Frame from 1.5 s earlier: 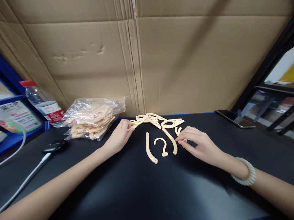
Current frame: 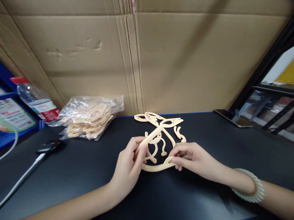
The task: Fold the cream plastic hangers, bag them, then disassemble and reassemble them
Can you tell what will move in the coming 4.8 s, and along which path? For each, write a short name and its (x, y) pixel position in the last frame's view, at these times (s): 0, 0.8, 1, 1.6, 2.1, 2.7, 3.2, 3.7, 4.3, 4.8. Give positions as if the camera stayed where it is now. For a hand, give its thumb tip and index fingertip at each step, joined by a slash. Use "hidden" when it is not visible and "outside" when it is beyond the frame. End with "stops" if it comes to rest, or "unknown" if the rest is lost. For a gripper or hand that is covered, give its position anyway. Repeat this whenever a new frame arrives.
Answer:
cream folding hanger: (152, 156) (158, 174) (153, 182) (148, 197) (145, 178) (146, 172) (148, 173) (154, 167) (157, 165) (151, 159)
small cream hanger extension clip: hidden (189, 143) (191, 152) (187, 168) (206, 129) (179, 135) (175, 137) stops
left hand: (146, 146)/(149, 144) (161, 162)/(164, 158) (165, 160)/(167, 158) (165, 168)/(161, 184) (164, 157)/(165, 167) (156, 151)/(160, 149) (156, 149)/(160, 148) (154, 143)/(161, 152) (163, 160)/(161, 166) (156, 151)/(153, 156)
right hand: (169, 161)/(169, 162) (175, 151)/(178, 151) (173, 155)/(174, 156) (175, 163)/(167, 171) (189, 137)/(182, 140) (181, 138)/(174, 132) (177, 160)/(170, 154) (169, 175)/(159, 173) (172, 169)/(171, 174) (172, 165)/(169, 163)

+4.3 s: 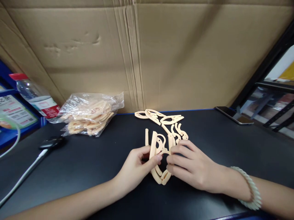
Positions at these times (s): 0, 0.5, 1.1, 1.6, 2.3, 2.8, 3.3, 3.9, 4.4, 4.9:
cream folding hanger: (158, 160) (151, 155) (147, 156) (139, 149) (147, 152) (153, 158) (155, 146) (155, 157) (147, 155) (143, 155)
curved cream hanger arm: hidden (169, 141) (185, 143) (167, 135) (171, 136) stops
small cream hanger extension clip: hidden hidden hidden hidden hidden hidden (182, 153) (180, 163) (182, 149) (179, 133)
left hand: (163, 156)/(161, 161) (156, 147)/(153, 152) (152, 145)/(154, 159) (144, 138)/(145, 148) (155, 145)/(153, 151) (161, 152)/(161, 148) (155, 148)/(157, 142) (159, 157)/(157, 160) (153, 148)/(150, 159) (144, 132)/(141, 139)
right hand: (172, 165)/(171, 169) (172, 161)/(169, 159) (176, 164)/(175, 169) (174, 149)/(170, 153) (173, 159)/(162, 156) (172, 160)/(160, 145) (174, 142)/(170, 142) (167, 154)/(168, 166) (179, 151)/(178, 159) (185, 133)/(175, 136)

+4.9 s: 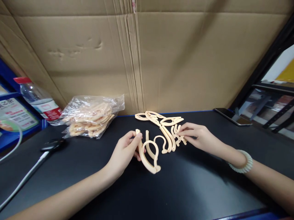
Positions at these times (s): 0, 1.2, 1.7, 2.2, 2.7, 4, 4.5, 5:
cream folding hanger: (144, 156) (151, 156) (138, 154) (138, 136) (146, 140) (143, 150) stops
cream hanger hook: hidden hidden (172, 163) (176, 145) (162, 145) (156, 140) stops
left hand: (145, 133)/(142, 140) (163, 168)/(166, 158) (165, 173)/(162, 181) (150, 155)/(150, 158) (158, 162)/(159, 156) (151, 152)/(151, 152) (150, 151)/(151, 149) (141, 127)/(145, 124)
right hand: (184, 134)/(176, 137) (173, 165)/(173, 165) (171, 174)/(174, 175) (176, 148)/(174, 148) (166, 155)/(162, 153) (184, 148)/(182, 142) (187, 133)/(184, 132) (186, 124)/(185, 127)

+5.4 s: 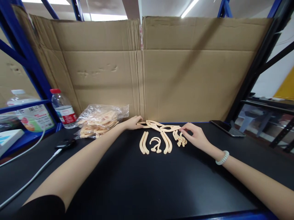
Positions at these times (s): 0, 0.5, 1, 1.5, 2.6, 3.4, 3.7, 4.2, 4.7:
cream folding hanger: (145, 124) (143, 124) (148, 122) (158, 142) (157, 145) (147, 176) (147, 184) (147, 166) (153, 161)
small cream hanger extension clip: hidden hidden hidden hidden (187, 131) (178, 152) (185, 173) (188, 129) (188, 138)
left hand: (144, 125)/(145, 121) (140, 127)/(141, 123) (139, 124)/(142, 124) (152, 151)/(156, 148) (149, 148)/(152, 146) (164, 161)/(164, 169) (163, 164)/(161, 176) (161, 149)/(160, 155) (156, 145)/(159, 143)
right hand: (182, 130)/(181, 133) (181, 130)/(181, 134) (182, 129)/(181, 132) (172, 143)/(171, 140) (177, 139)/(181, 139) (167, 157)/(166, 160) (169, 164)/(168, 172) (188, 135)/(184, 123) (186, 134)/(186, 130)

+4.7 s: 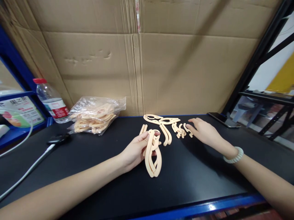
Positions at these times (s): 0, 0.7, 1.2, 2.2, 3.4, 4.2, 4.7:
cream folding hanger: (153, 153) (157, 153) (155, 149) (148, 145) (152, 148) (156, 144) (157, 154)
curved cream hanger arm: hidden hidden (170, 151) (173, 132) (170, 132) stops
left hand: (156, 137)/(159, 135) (161, 144)/(160, 150) (155, 141)/(157, 143) (150, 135)/(150, 141) (156, 139)/(156, 141) (154, 144)/(159, 137) (156, 152)/(157, 155)
right hand: (185, 126)/(185, 122) (165, 161)/(162, 163) (171, 154)/(169, 160) (176, 136)/(173, 139) (169, 158)/(158, 155) (168, 141)/(164, 147) (166, 152)/(170, 163)

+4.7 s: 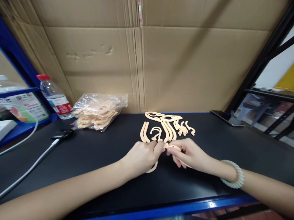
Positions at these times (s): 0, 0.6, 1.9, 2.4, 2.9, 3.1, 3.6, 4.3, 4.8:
cream folding hanger: (158, 150) (146, 153) (158, 145) (145, 142) (136, 126) (137, 133) (138, 137) (140, 127) (140, 127)
small cream hanger extension clip: (179, 154) (184, 127) stops
cream hanger hook: hidden hidden hidden (170, 157) (172, 133) (167, 131) (154, 136) (152, 138) (152, 138)
left hand: (158, 149)/(158, 151) (155, 136)/(156, 145) (163, 155)/(168, 146) (165, 160)/(160, 163) (142, 135)/(141, 138) (139, 137)/(141, 139) (145, 146)/(145, 135) (149, 142)/(147, 139) (149, 142)/(149, 140)
right hand: (167, 149)/(171, 160) (183, 129)/(178, 132) (168, 161)/(172, 158) (166, 166)/(170, 163) (169, 136)/(169, 136) (165, 134)/(165, 134) (157, 141)/(155, 139) (173, 122)/(171, 123) (173, 118)/(173, 117)

